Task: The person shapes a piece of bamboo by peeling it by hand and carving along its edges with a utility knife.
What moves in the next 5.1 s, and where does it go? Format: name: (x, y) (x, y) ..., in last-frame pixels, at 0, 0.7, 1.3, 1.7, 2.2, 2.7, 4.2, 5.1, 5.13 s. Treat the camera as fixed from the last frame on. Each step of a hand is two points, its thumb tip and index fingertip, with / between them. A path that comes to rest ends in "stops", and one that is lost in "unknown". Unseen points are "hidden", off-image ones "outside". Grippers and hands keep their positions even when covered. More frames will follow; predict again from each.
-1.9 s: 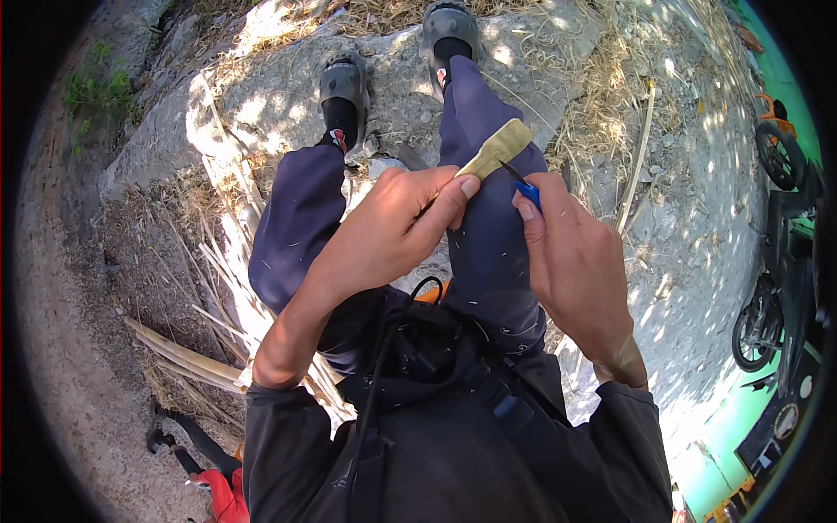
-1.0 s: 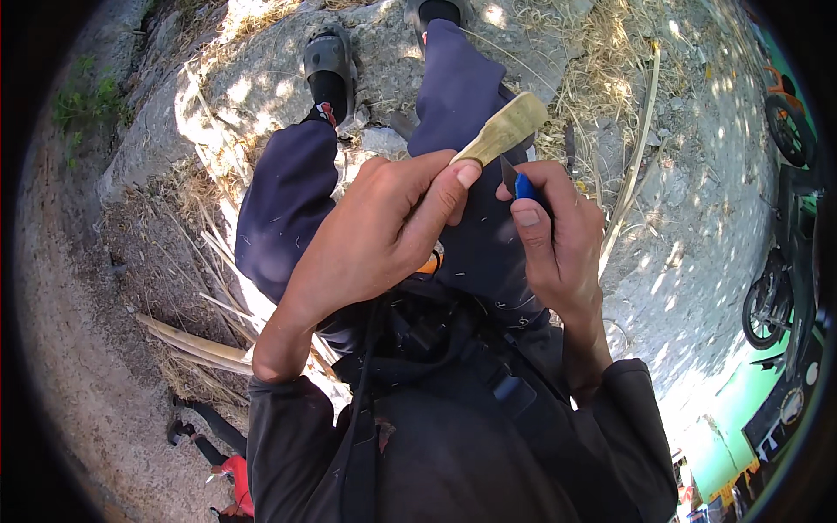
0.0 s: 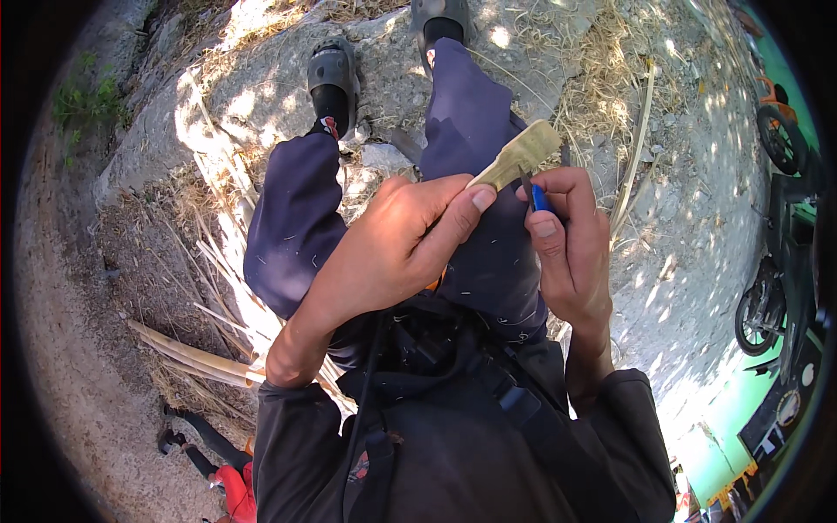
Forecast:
flat carved bamboo strip: (501, 170) (486, 185) (504, 155) (504, 152) (502, 147) (500, 145) (449, 196) (432, 117) (426, 110)
blue utility knife: (538, 197) (526, 200) (524, 197) (525, 196) (523, 191) (519, 189) (577, 207) (551, 273) (549, 272)
left hand: (485, 198)/(472, 224) (492, 209)/(476, 225) (489, 194)/(477, 207) (487, 196)/(472, 209) (486, 189)/(474, 204) (482, 188)/(476, 199) (467, 215)/(406, 225) outside outside
right hand: (533, 204)/(524, 193) (499, 216)/(517, 191) (495, 206)/(517, 185) (499, 207)/(516, 186) (499, 198)/(515, 185) (494, 200)/(511, 186) (542, 204)/(542, 161) (517, 268)/(516, 271) (513, 271)/(513, 273)

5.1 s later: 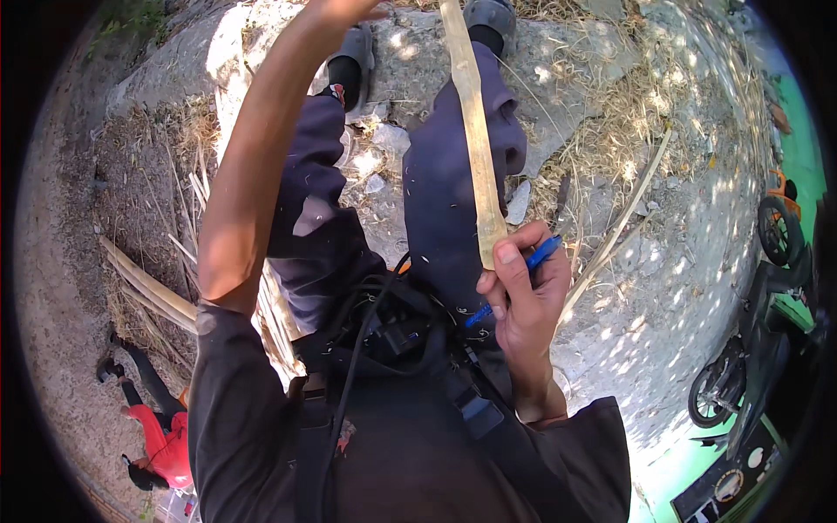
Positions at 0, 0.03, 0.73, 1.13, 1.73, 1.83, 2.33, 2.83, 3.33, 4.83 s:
flat carved bamboo strip: (468, 92) (464, 85) (473, 100) (474, 54) (468, 50) (468, 54) (453, 49) (454, 68) (462, 77) (469, 106)
blue utility knife: (536, 258) (534, 256) (487, 231) (481, 232) (477, 233) (477, 234) (492, 223) (492, 141) (468, 136) (467, 174)
right hand: (506, 244)/(503, 249) (501, 246)/(500, 250) (468, 246)/(476, 222) (458, 254)/(474, 226) (455, 247)/(471, 225) (455, 251)/(471, 228) (467, 236)/(480, 216) (484, 145)/(493, 122) (470, 131)/(475, 126) (461, 187)/(465, 163)

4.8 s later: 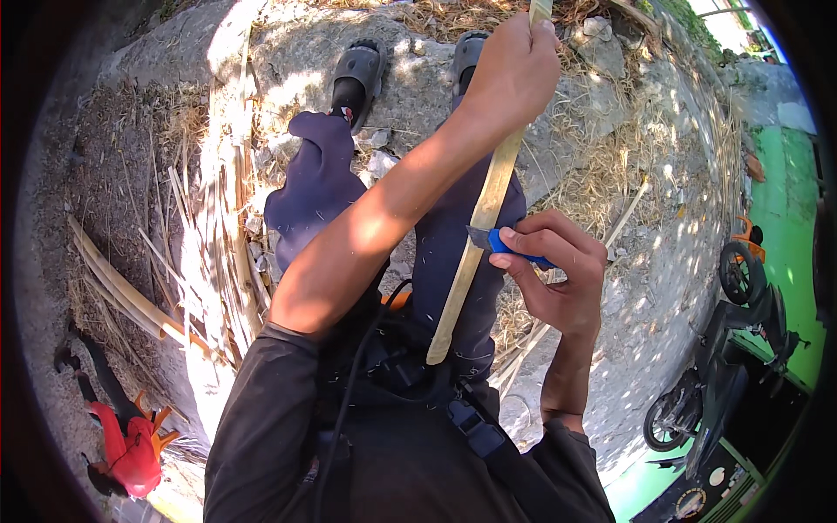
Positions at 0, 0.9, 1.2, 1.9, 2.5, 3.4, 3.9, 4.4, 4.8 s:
flat carved bamboo strip: (501, 170) (494, 160) (492, 159) (504, 161) (500, 166) (489, 165) (464, 87) (244, 129) (287, 101)
blue utility knife: (505, 245) (512, 241) (508, 240) (510, 228) (501, 222) (526, 255) (556, 283) (554, 269) (590, 298)
left hand: (543, 23)/(549, 49) (538, 23)/(540, 47) (526, 20)/(527, 45) (546, 25)/(553, 53) (536, 28)/(541, 55) (518, 11)/(537, 47) outside (146, 115)/(225, 94) (366, 247)/(363, 224)
right hand: (496, 254)/(506, 236) (497, 252)/(510, 238) (495, 250)/(511, 238) (507, 224)/(512, 219) (502, 231)/(512, 222) (515, 266)/(517, 221) (494, 285)/(522, 248) (506, 256)/(527, 231) (556, 273)/(579, 252)

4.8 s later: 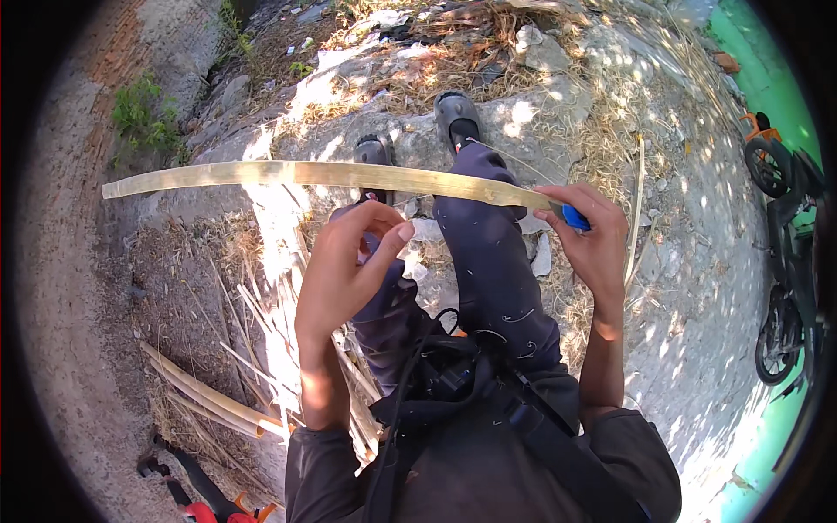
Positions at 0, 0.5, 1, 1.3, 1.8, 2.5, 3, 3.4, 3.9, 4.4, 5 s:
flat carved bamboo strip: (333, 174) (342, 299) (482, 205) (468, 215) (488, 219) (481, 217) (481, 209) (478, 205) (506, 196) (511, 198) (519, 165)
blue utility knife: (573, 217) (571, 224) (552, 220) (522, 215) (531, 217) (509, 203) (525, 198) (522, 203) (530, 206) (551, 184) (592, 178)
left hand: (399, 224)/(397, 221) (465, 260)/(438, 252) (486, 209)/(478, 238) (472, 218)/(467, 250) (486, 238)/(470, 242) (484, 226)/(472, 242) (482, 212)/(477, 245) (476, 206)/(474, 243) (494, 192)/(492, 236) (498, 201)/(496, 245) (511, 188)/(502, 155)
right hand: (540, 214)/(543, 190) (557, 216)/(539, 200) (547, 215)/(540, 210) (521, 214)/(512, 223) (525, 219)/(522, 213) (511, 205)/(516, 211) (527, 202)/(513, 197) (526, 205)/(510, 195) (527, 208)/(521, 207) (526, 189)/(518, 176) (566, 163)/(555, 152)

